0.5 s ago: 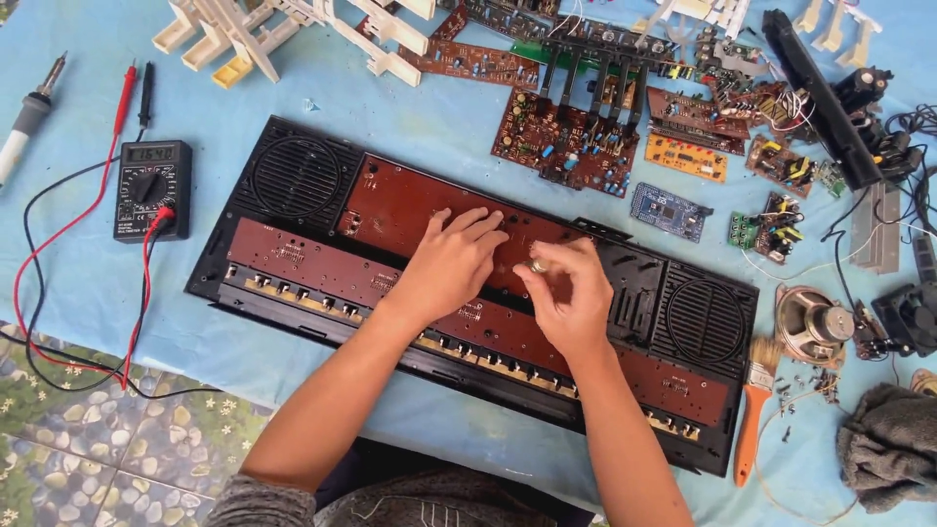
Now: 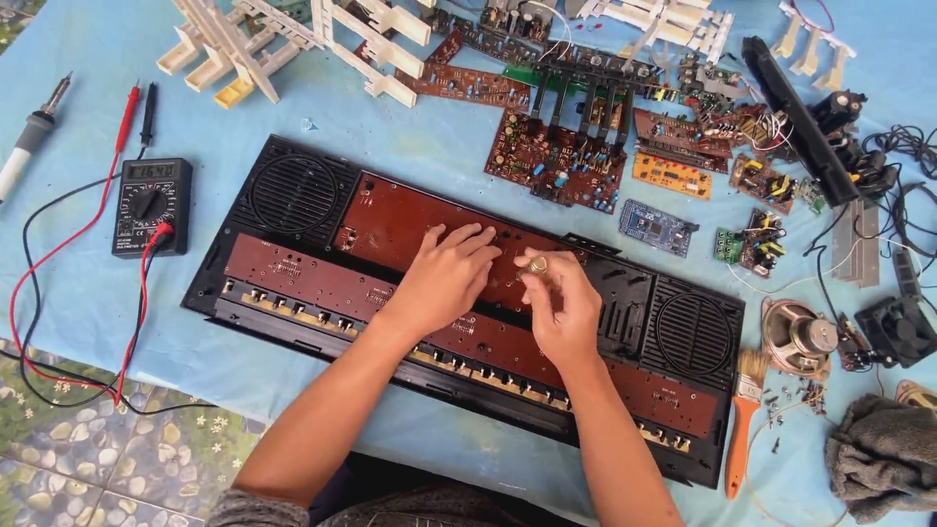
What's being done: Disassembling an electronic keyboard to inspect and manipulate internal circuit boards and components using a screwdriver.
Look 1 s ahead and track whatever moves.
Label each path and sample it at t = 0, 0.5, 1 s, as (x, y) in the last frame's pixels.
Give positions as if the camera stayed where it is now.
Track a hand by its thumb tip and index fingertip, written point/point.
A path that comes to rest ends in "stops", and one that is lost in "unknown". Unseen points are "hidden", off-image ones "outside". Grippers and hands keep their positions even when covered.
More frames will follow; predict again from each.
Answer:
right hand: (530, 271)/(529, 269) (510, 281)/(524, 273) (533, 265)/(529, 249)

